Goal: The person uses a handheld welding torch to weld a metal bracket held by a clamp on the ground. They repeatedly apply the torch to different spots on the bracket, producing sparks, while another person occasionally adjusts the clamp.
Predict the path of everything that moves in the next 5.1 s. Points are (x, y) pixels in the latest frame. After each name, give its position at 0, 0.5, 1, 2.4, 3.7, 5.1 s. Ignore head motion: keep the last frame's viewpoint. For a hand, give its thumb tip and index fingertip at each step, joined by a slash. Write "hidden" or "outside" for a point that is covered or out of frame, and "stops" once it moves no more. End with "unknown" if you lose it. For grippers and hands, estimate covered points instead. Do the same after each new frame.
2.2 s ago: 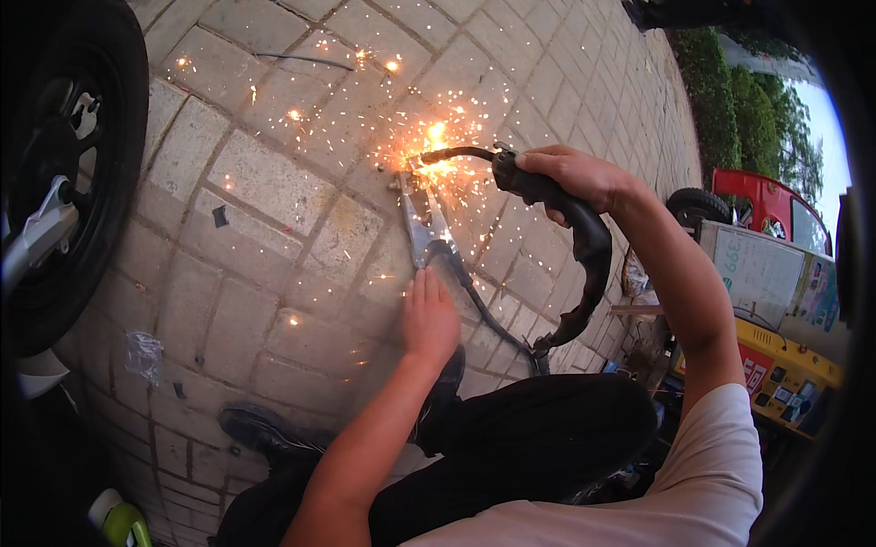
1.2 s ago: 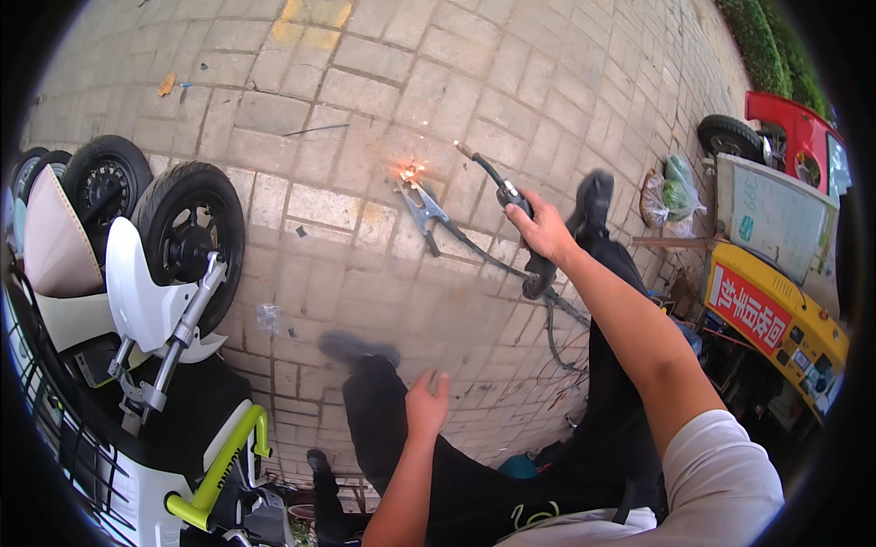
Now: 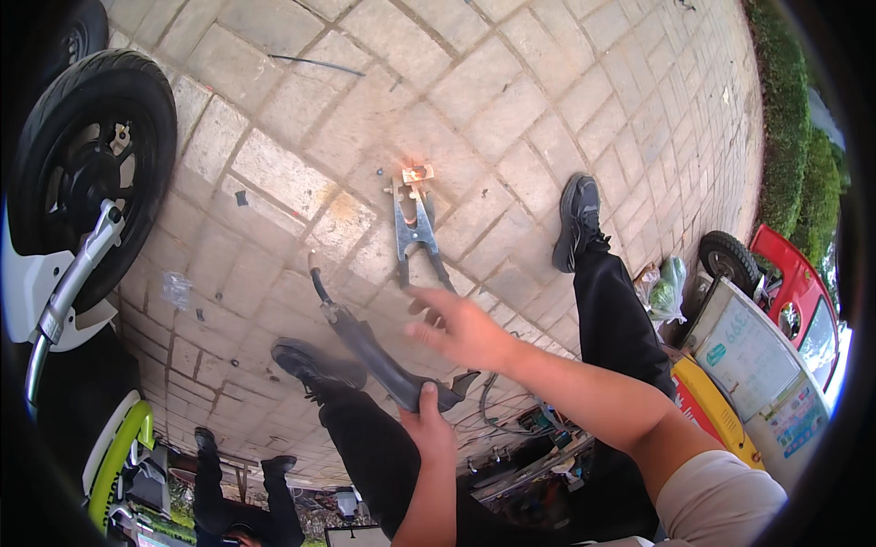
left hand: (430, 385)/(419, 377) (405, 391)/(411, 380) (389, 392)/(398, 381) (386, 389)/(395, 382) (389, 386)/(397, 376) (381, 391)/(393, 383)
right hand: (415, 330)/(417, 283) (454, 263)/(464, 219) (482, 340)/(489, 321) (600, 409)/(605, 392) (580, 400)/(585, 383) (388, 271)/(444, 244)

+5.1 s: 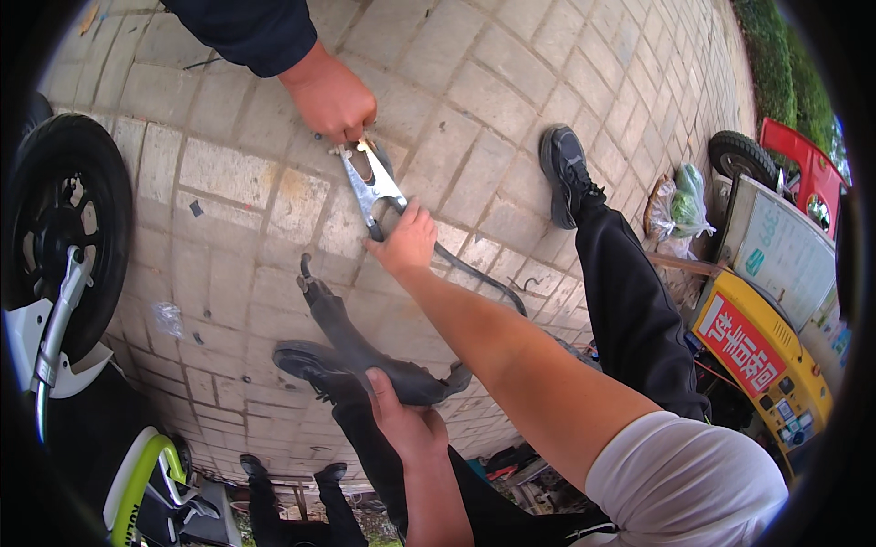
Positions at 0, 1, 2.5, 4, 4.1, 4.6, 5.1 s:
black welding torch: (339, 328) (338, 325) (343, 327) (315, 342) (309, 354) (319, 365) (361, 512)
metal ground clamp with cable: (374, 190) (375, 191) (380, 185) (383, 245) stops
left hand: (366, 374)/(383, 362) (367, 371)/(377, 355) (369, 370)/(383, 358) (339, 366)/(340, 358) (339, 375)/(337, 367) (346, 382)/(340, 379) outside
right hand: (367, 242)/(420, 198) (369, 246)/(414, 202) (377, 245)/(416, 204) (543, 382)/(547, 357) (539, 380)/(541, 355) (555, 373)/(558, 349) (551, 478)/(554, 448)

